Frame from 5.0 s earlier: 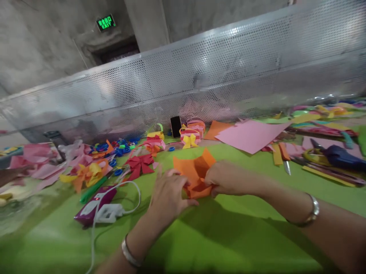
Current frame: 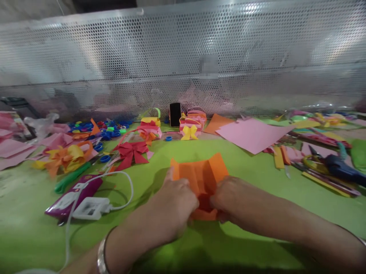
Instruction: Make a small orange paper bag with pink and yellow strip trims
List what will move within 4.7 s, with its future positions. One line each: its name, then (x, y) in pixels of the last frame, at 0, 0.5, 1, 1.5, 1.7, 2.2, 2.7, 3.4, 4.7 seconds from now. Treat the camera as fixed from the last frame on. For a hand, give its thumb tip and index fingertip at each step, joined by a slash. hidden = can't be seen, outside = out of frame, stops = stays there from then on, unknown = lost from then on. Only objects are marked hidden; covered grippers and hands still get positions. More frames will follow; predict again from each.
folded orange paper: (201, 185) (199, 186) (202, 187) (198, 180) (200, 182) (203, 163) (210, 145) (195, 147) (190, 193)
left hand: (196, 213)/(189, 218) (195, 206)/(189, 197) (195, 209)/(185, 189) (196, 206)/(195, 203) (192, 210)/(192, 216) (186, 188)/(169, 157) (202, 152)/(206, 148) (182, 163)/(175, 148) (184, 172)/(186, 167)
right hand: (223, 207)/(226, 218) (214, 202)/(218, 196) (213, 208)/(215, 190) (209, 203)/(214, 206) (216, 204)/(220, 211) (216, 192)/(214, 197) (207, 174)/(198, 173) (195, 177)/(192, 172) (213, 184)/(193, 175)

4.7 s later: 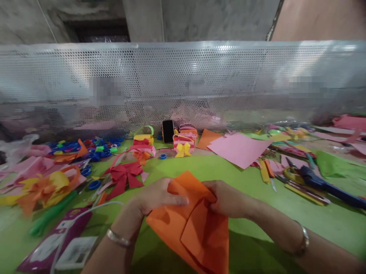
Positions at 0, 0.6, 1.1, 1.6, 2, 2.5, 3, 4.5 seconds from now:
folded orange paper: (193, 221) (193, 225) (185, 203) (184, 205) (182, 207) (184, 208) (184, 199) (168, 187)
left hand: (186, 199)/(186, 192) (185, 200)/(188, 197) (230, 250)/(213, 228) (213, 267)/(210, 240) (213, 259)/(205, 238) (209, 235)/(210, 228) (204, 225)/(207, 218) (190, 207)/(190, 206)
right hand: (214, 207)/(193, 199) (214, 210)/(191, 197) (209, 210)/(194, 198) (206, 200)/(204, 202) (207, 196)/(211, 204) (212, 202)/(218, 213) (214, 205)/(214, 212) (205, 205)/(196, 208)

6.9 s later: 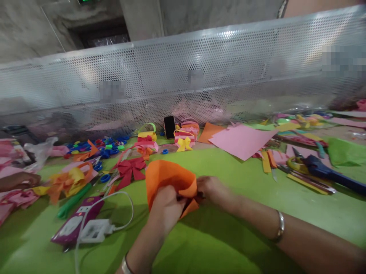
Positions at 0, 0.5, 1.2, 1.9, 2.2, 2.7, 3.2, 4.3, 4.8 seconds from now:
folded orange paper: (172, 183) (174, 180) (175, 179) (173, 180) (175, 187) (176, 197) (177, 198) (174, 176) (171, 176)
right hand: (200, 198)/(199, 202) (202, 203)/(200, 207) (199, 205)/(202, 208) (194, 207)/(197, 206) (198, 205)/(204, 206) (195, 206)/(190, 209) (197, 210)/(185, 198) (189, 193)/(190, 194) (192, 186)/(199, 184)

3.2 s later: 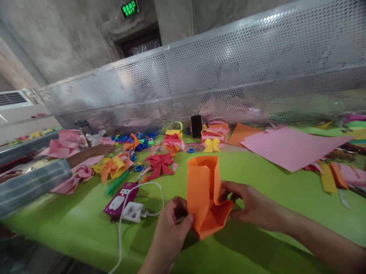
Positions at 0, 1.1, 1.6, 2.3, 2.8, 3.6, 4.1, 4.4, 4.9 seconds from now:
folded orange paper: (206, 196) (207, 174) (204, 173) (202, 174) (205, 178) (205, 205) (204, 200) (209, 208) (210, 210)
left hand: (196, 214)/(190, 209) (191, 205)/(185, 204) (200, 199)/(198, 188) (209, 199)/(209, 193) (203, 198)/(209, 196) (190, 208)/(193, 207) (215, 229)/(216, 218) (218, 244)/(220, 222) (218, 242)/(222, 220)
right hand: (229, 214)/(216, 198) (224, 194)/(224, 195) (229, 187)/(235, 186) (227, 187)/(221, 182) (229, 193)/(225, 187) (230, 212)/(224, 214) (227, 194)/(221, 197) (215, 183)/(211, 181) (212, 185)/(210, 186)

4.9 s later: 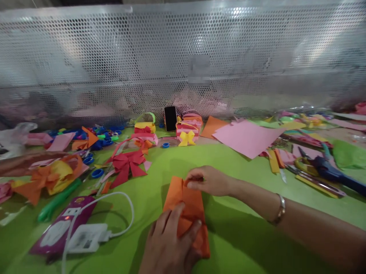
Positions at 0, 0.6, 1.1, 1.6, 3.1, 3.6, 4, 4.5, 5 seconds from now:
folded orange paper: (188, 212) (188, 213) (186, 213) (187, 213) (183, 218) (180, 216) (183, 197) (186, 213) (194, 213)
left hand: (197, 246)/(200, 222) (196, 246)/(198, 218) (197, 244)/(198, 219) (199, 245)/(200, 219) (200, 249)/(201, 223) (199, 248)/(200, 218) (197, 244)/(196, 216) (203, 245)/(199, 219) (188, 241)/(204, 225)
right hand: (188, 184)/(187, 185) (189, 182)/(188, 179) (189, 189)/(192, 192) (205, 204)/(196, 190) (176, 215)/(170, 193) (172, 222)/(162, 195) (179, 244)/(160, 205) (184, 174)/(182, 154) (209, 168)/(200, 164)

